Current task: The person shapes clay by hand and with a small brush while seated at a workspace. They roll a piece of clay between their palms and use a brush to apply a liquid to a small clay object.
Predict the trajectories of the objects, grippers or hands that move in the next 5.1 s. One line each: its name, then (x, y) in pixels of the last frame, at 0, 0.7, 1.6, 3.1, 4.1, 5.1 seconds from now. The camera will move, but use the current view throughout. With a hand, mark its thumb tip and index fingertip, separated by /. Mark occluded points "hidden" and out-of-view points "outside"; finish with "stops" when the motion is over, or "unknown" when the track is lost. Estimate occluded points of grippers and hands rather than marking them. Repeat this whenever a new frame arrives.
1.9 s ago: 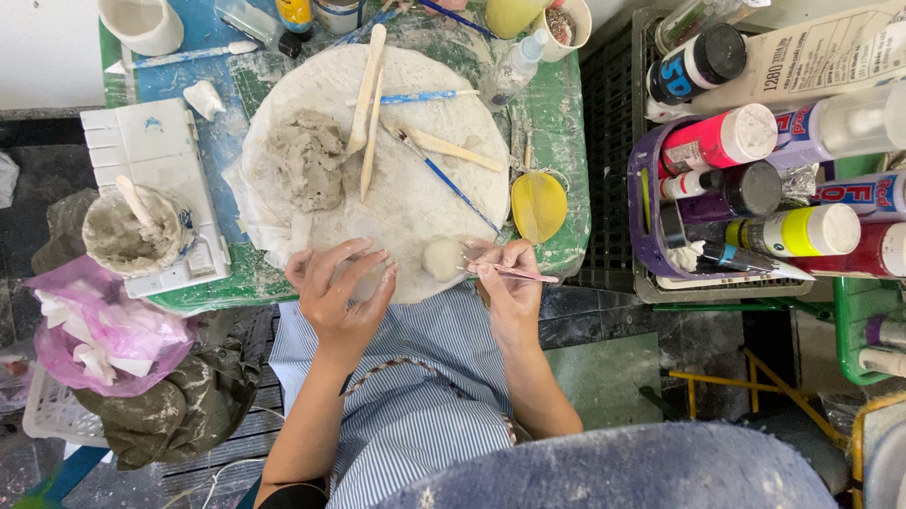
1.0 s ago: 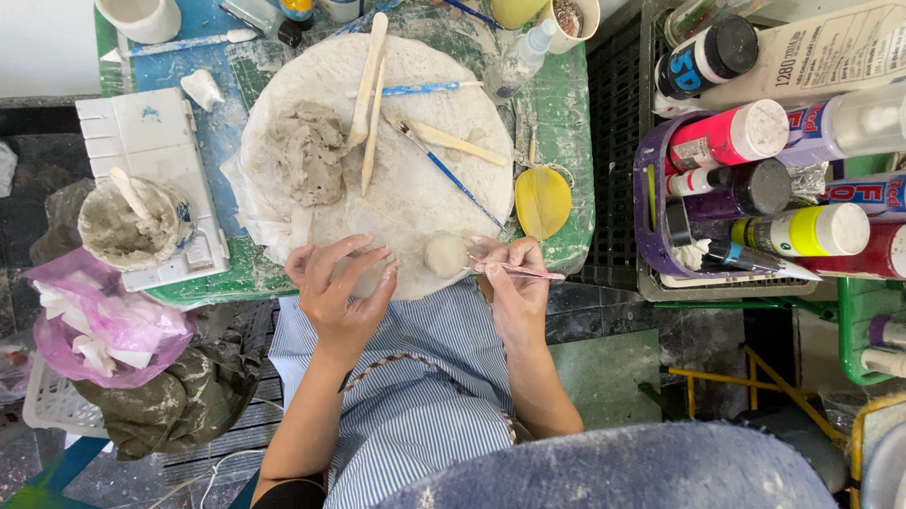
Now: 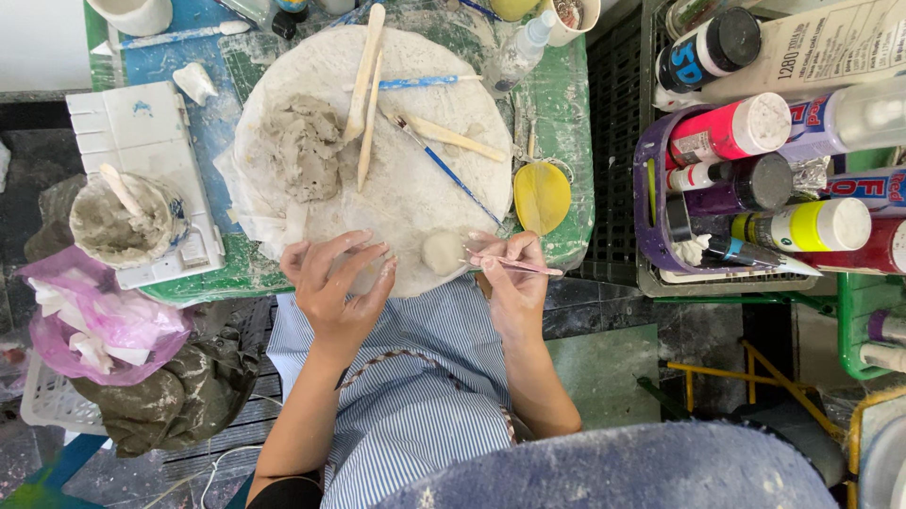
pink-handled thin tool: (521, 266) hidden (434, 163) stops
left hand: (390, 263)/(380, 253) (383, 265)/(374, 255) (439, 282)/(439, 279) (402, 273)/(380, 245) (405, 275)/(385, 250) (404, 275)/(386, 250)
right hand: (485, 257)/(507, 255) (487, 197)/(500, 176) (450, 282)/(452, 269) (453, 280)/(460, 266) (445, 294)/(448, 271) (448, 287)/(450, 266)

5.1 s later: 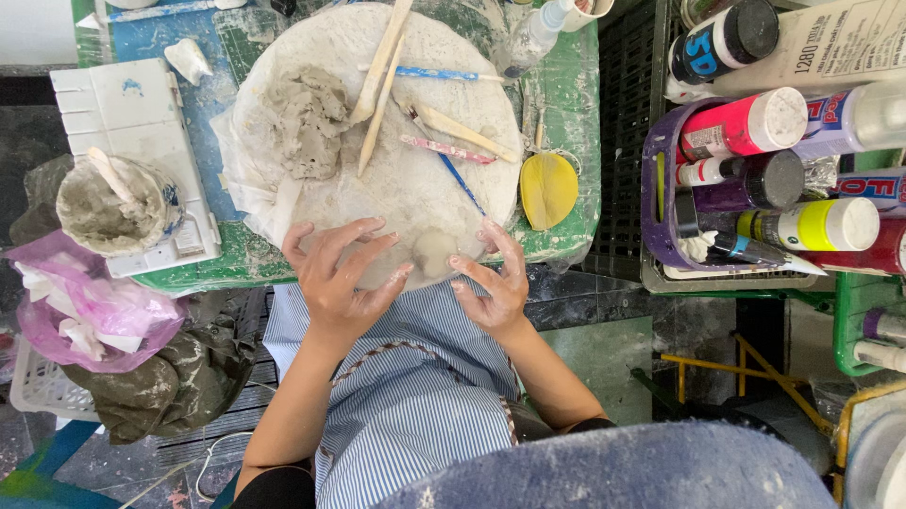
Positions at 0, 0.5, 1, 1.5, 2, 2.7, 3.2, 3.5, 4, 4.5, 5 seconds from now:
round cloth-covered turntable: (378, 144) (378, 144) (378, 144) (378, 144) (378, 144) (378, 144) (378, 144) (378, 144) (378, 151) (372, 156) (361, 161)
left hand: (409, 267)/(391, 241) (410, 266)/(392, 242) (410, 266)/(392, 242) (409, 265)/(391, 241) (408, 266)/(388, 242) (407, 264)/(389, 242) (408, 267)/(390, 243) (407, 266)/(390, 244) (404, 266)/(387, 242) (357, 256)/(337, 225) (344, 271)/(334, 242)
right hand: (453, 280)/(456, 259) (455, 287)/(464, 257) (461, 295)/(461, 268) (463, 285)/(459, 265) (458, 287)/(454, 260) (448, 281)/(459, 260) (449, 281)/(461, 252) (460, 280)/(473, 253) (438, 298)/(443, 262) (438, 283)/(435, 256) (400, 309)/(390, 283)

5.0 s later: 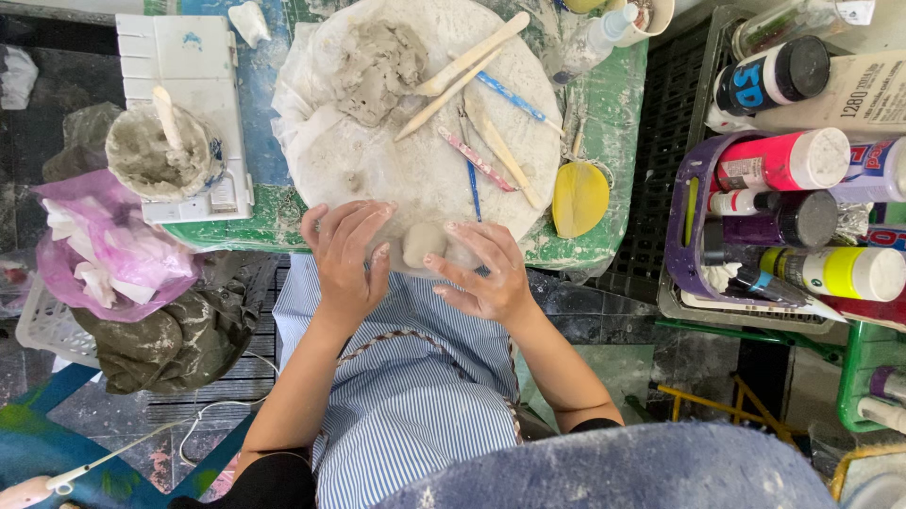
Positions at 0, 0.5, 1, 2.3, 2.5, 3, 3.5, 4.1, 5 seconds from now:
left hand: (385, 241)/(382, 210) (389, 241)/(384, 212) (394, 265)/(385, 246) (399, 262)/(391, 238) (404, 264)/(396, 238) (412, 267)/(403, 241) stops
right hand: (433, 287)/(430, 259) (448, 269)/(464, 240) (461, 270)/(472, 258) (454, 281)/(471, 278) (450, 283)/(460, 285) (470, 275)/(487, 274) (454, 278)/(456, 252) (460, 256)/(444, 249) (447, 264)/(456, 219)

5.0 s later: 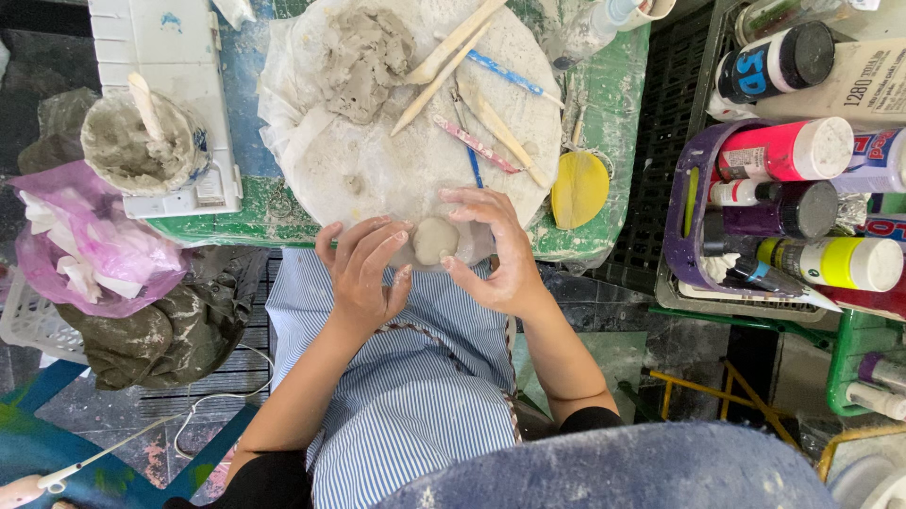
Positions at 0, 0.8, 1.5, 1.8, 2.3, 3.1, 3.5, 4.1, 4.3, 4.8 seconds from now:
round cloth-covered turntable: (416, 123) (416, 123) (417, 129) (414, 128) (411, 126) (431, 104) (424, 109) (436, 106) stops
small scrap of gray clay: (354, 184) (354, 184) (354, 184) (354, 184) (354, 184) hidden hidden hidden hidden (456, 276)
left hand: (410, 262)/(399, 237) (410, 262)/(399, 237) (386, 251)/(380, 224) (352, 267)/(342, 247) (377, 290)/(362, 262) (420, 214)/(418, 185) (441, 215)/(447, 197) (428, 205)/(434, 183) (419, 208)/(427, 188) (442, 267)/(428, 223)
right hand: (447, 260)/(457, 215) (459, 259)/(470, 237) (529, 238)/(516, 227) (477, 227)/(456, 206) (462, 213)/(449, 195) (565, 193)/(572, 178) (571, 185)/(578, 173) (499, 235)/(506, 231) (516, 237)/(522, 230) (455, 277)/(455, 256)

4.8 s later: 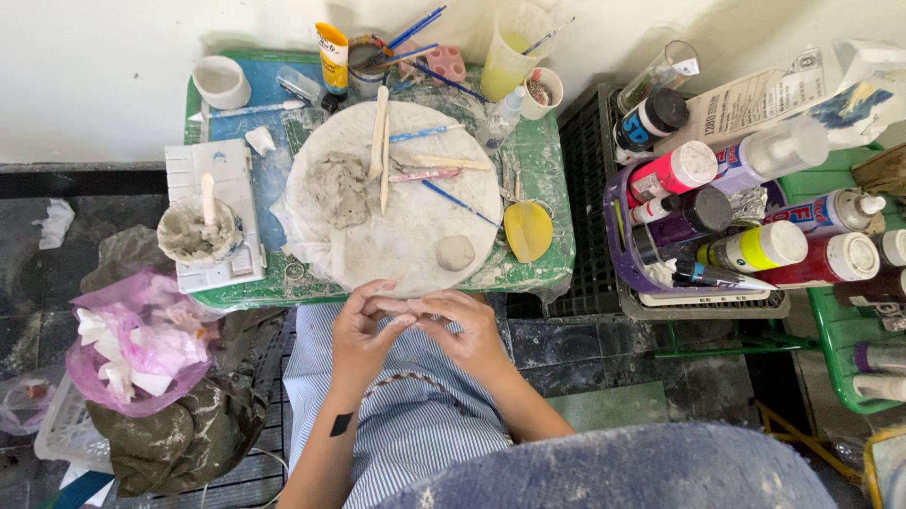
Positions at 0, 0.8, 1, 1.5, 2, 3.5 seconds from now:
small scrap of gray clay: (405, 305) (416, 315) (399, 312) hidden hidden (363, 260)
left hand: (410, 318)/(393, 283) (414, 326)/(404, 301) (403, 318)/(389, 299) (375, 264)/(366, 251) (323, 303)/(364, 266) (339, 274)/(395, 232)
right hand: (421, 322)/(416, 303) (426, 321)/(427, 310) (435, 320)/(441, 313) (445, 310)/(443, 312) (393, 336)/(393, 324) (394, 338)/(387, 321)

